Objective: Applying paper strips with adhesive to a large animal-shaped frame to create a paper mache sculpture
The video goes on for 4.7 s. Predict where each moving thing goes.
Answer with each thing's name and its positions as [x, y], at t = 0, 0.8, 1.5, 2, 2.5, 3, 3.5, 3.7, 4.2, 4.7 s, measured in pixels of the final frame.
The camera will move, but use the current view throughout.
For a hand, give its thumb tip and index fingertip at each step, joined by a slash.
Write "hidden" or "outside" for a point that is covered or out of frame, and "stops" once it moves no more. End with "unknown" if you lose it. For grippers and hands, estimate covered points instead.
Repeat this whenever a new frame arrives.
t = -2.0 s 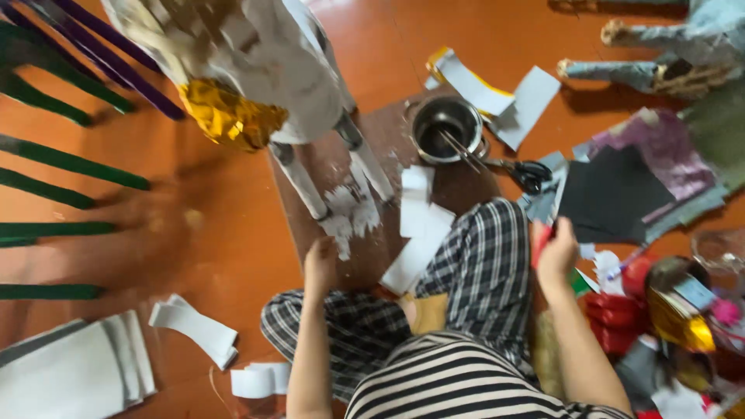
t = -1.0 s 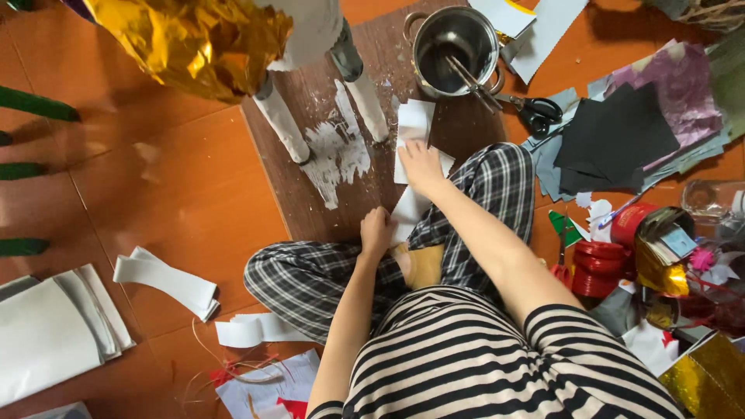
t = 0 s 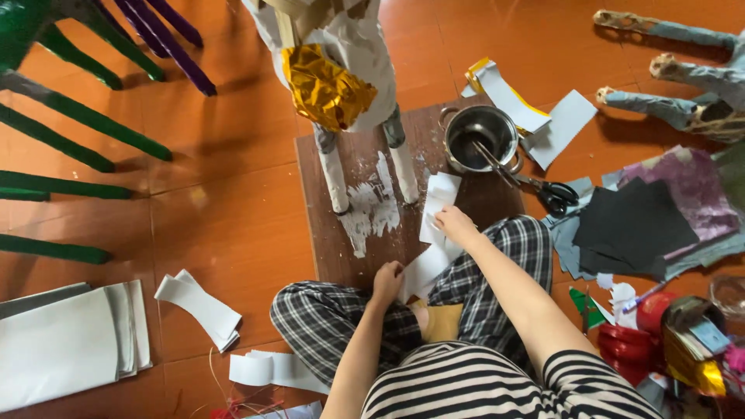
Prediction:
long curved white paper strip: [439, 209] [399, 209] [374, 227] [370, 227] [364, 230] [357, 217] [378, 227] [378, 237] stops
thin glue stick: [494, 163] [479, 153] [467, 179] [364, 215] [371, 233] [400, 256] [418, 268] [411, 240] [378, 224] [394, 223]
thin dark glue stick: [498, 161] [484, 150] [471, 174] [363, 211] [371, 229] [399, 252] [417, 264] [410, 238] [378, 218] [397, 217]
left hand: [406, 272]/[405, 267] [386, 221]/[392, 206] [382, 247]/[371, 235] [392, 256]/[376, 242] [382, 252]/[387, 257] [367, 247]/[375, 246] [372, 250]/[378, 249] [378, 261]/[385, 264] [388, 268]/[385, 267] [389, 271]/[385, 267]
right hand: [433, 220]/[439, 223] [498, 168]/[497, 160] [495, 214]/[486, 200] [402, 236]/[390, 217] [417, 265]/[393, 244] [434, 286]/[416, 269] [442, 294]/[430, 277] [438, 271]/[436, 260] [402, 247]/[407, 249] [420, 245]/[425, 246]

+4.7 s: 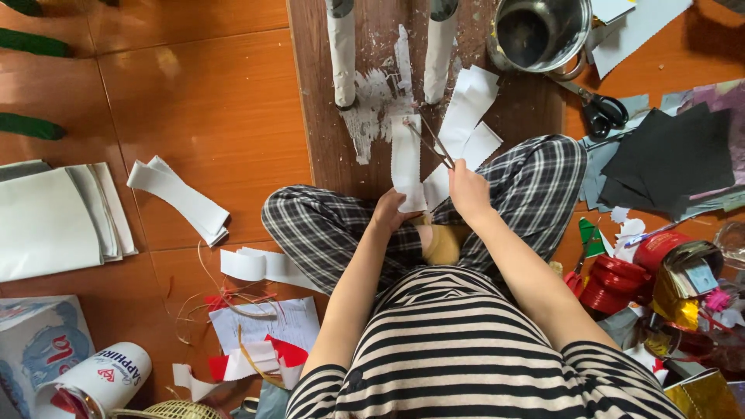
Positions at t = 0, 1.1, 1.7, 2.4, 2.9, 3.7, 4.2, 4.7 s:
long curved white paper strip: [406, 161] [402, 163] [406, 158] [421, 133] [549, 3] hidden hidden hidden
thin glue stick: [428, 143] [427, 141] [498, 135] [572, 79] stops
thin dark glue stick: [435, 139] [431, 138] [479, 119] [584, 77] stops
left hand: [406, 191]/[400, 183] [403, 194]/[400, 183] [405, 183]/[402, 181] [396, 132]/[417, 148] [323, 109]/[315, 86] unknown
right hand: [450, 170]/[456, 172] [451, 168]/[455, 170] [501, 146]/[504, 134] [436, 135]/[432, 144] outside unknown

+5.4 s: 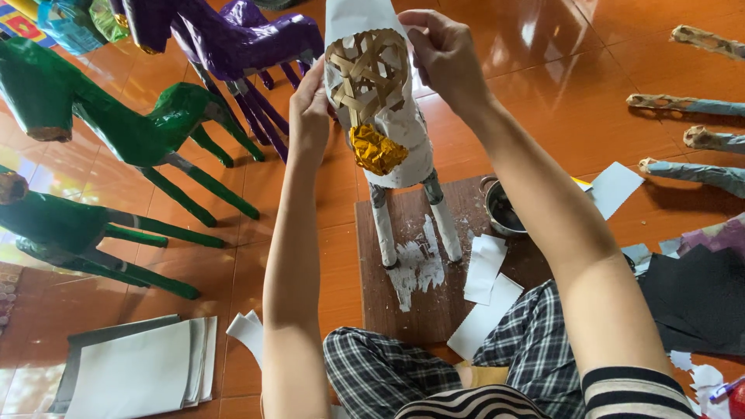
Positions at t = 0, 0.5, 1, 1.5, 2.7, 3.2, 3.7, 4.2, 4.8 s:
wide white paper strip: [483, 269] [483, 269] [483, 269] [483, 269] [434, 318] [428, 321] [430, 313] [430, 320] [431, 321]
thin glue stick: [525, 228] [525, 228] [525, 228] [525, 228] [525, 228] [525, 210] [510, 202] [516, 236] [450, 311]
left hand: [326, 88]/[329, 52] [338, 93]/[338, 70] [337, 115]/[360, 100] [374, 282]/[379, 294] [444, 342]/[444, 332] [429, 316]/[423, 318] [428, 312]/[424, 314] [422, 314]/[422, 315] [433, 326]/[429, 320]
right hand: [410, 36]/[398, 20] [402, 46]/[387, 21] [416, 62]/[394, 61] [465, 299]/[466, 299] [444, 337]/[443, 333] [539, 226]/[543, 225] [531, 216]/[536, 219] [555, 273]/[551, 267] [484, 346]/[482, 343]

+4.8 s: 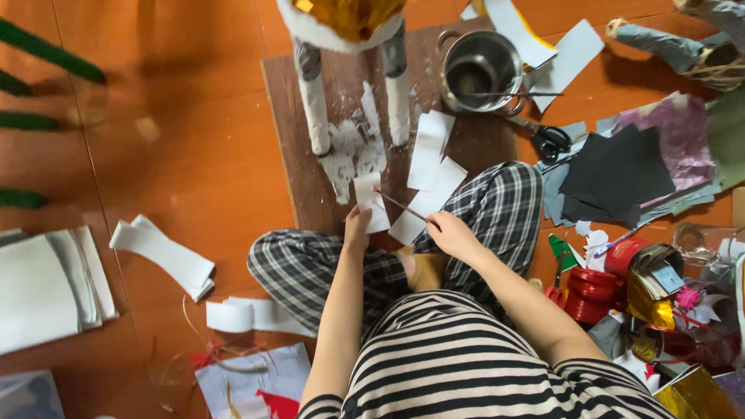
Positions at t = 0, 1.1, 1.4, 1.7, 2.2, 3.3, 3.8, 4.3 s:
wide white paper strip: [371, 203] [367, 199] [367, 194] [371, 186] [367, 188] [368, 195] stops
thin glue stick: [406, 208] [380, 197] [394, 190] [400, 213] [411, 225] [413, 212] [417, 196] [391, 196]
left hand: [371, 205]/[366, 197] [374, 210]/[368, 197] [373, 197]/[369, 189] [363, 185]/[366, 189] [362, 185]/[368, 187] [363, 190]/[367, 194] [363, 195]/[362, 202] [370, 199]/[370, 207]
right hand: [428, 226]/[425, 221] [410, 213]/[396, 203] [417, 206]/[403, 191] [429, 230]/[418, 223] [434, 245]/[432, 248] [448, 238]/[433, 220] [451, 223]/[435, 210] [415, 216]/[404, 206]

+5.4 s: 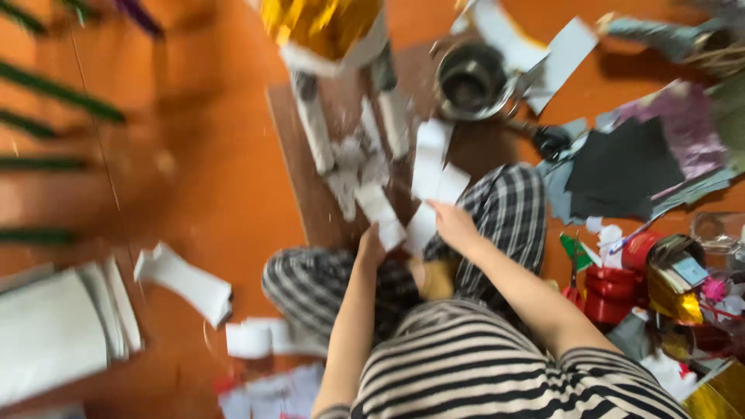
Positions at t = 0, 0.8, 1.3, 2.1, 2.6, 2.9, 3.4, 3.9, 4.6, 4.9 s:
wide white paper strip: [380, 214] [364, 195] [369, 172] [378, 199] [379, 176] [380, 169] [395, 141] hidden outside outside
thin glue stick: [412, 192] [485, 111] [497, 99] stops
left hand: [380, 215]/[383, 218] [353, 197]/[366, 190] [361, 182]/[374, 170] [379, 209]/[370, 175] [321, 194]/[318, 184] [320, 188]/[315, 186] [280, 140]/[278, 137] unknown
right hand: [437, 211]/[424, 199] [509, 127]/[504, 127] [411, 183]/[378, 184] [391, 189]/[389, 194] [433, 157]/[427, 153] [437, 141]/[434, 138] [510, 83]/[492, 78] unknown

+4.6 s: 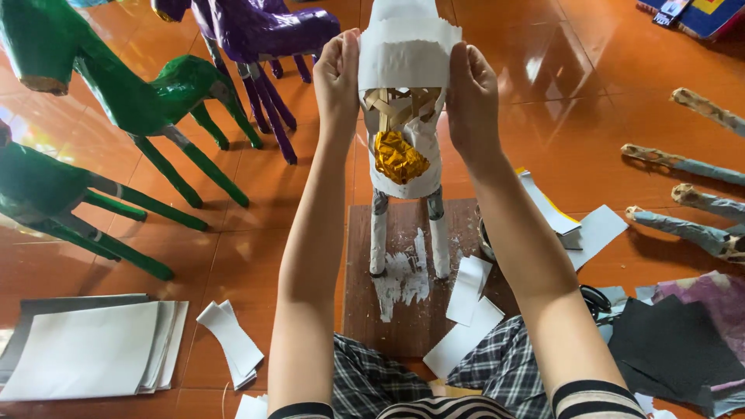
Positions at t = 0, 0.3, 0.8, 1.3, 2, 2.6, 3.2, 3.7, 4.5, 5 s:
short white paper strip: [467, 290] [467, 290] [467, 290] [467, 290] [467, 290] [467, 290] [458, 298] [423, 323] [417, 313] [415, 310]
thin glue stick: [521, 255] [521, 255] [521, 255] [521, 255] [521, 255] [521, 255] [521, 255] [521, 255] [521, 241] [509, 238]
left hand: [352, 35]/[364, 34] [354, 43]/[363, 69] [353, 56]/[353, 32] [352, 103]/[367, 87] [395, 324]/[401, 321] [396, 327]/[401, 326] [411, 323]/[421, 331] [416, 326]/[410, 327] [414, 333]/[404, 321] [412, 329]/[404, 320]
right hand: [460, 49]/[449, 72] [455, 50]/[439, 55] [471, 52]/[462, 13] [468, 69]/[435, 45] [440, 334]/[445, 340] [447, 317]/[456, 304] [447, 319]/[450, 321] [476, 297]/[476, 299] [524, 247]/[526, 251] [522, 254]/[520, 256]

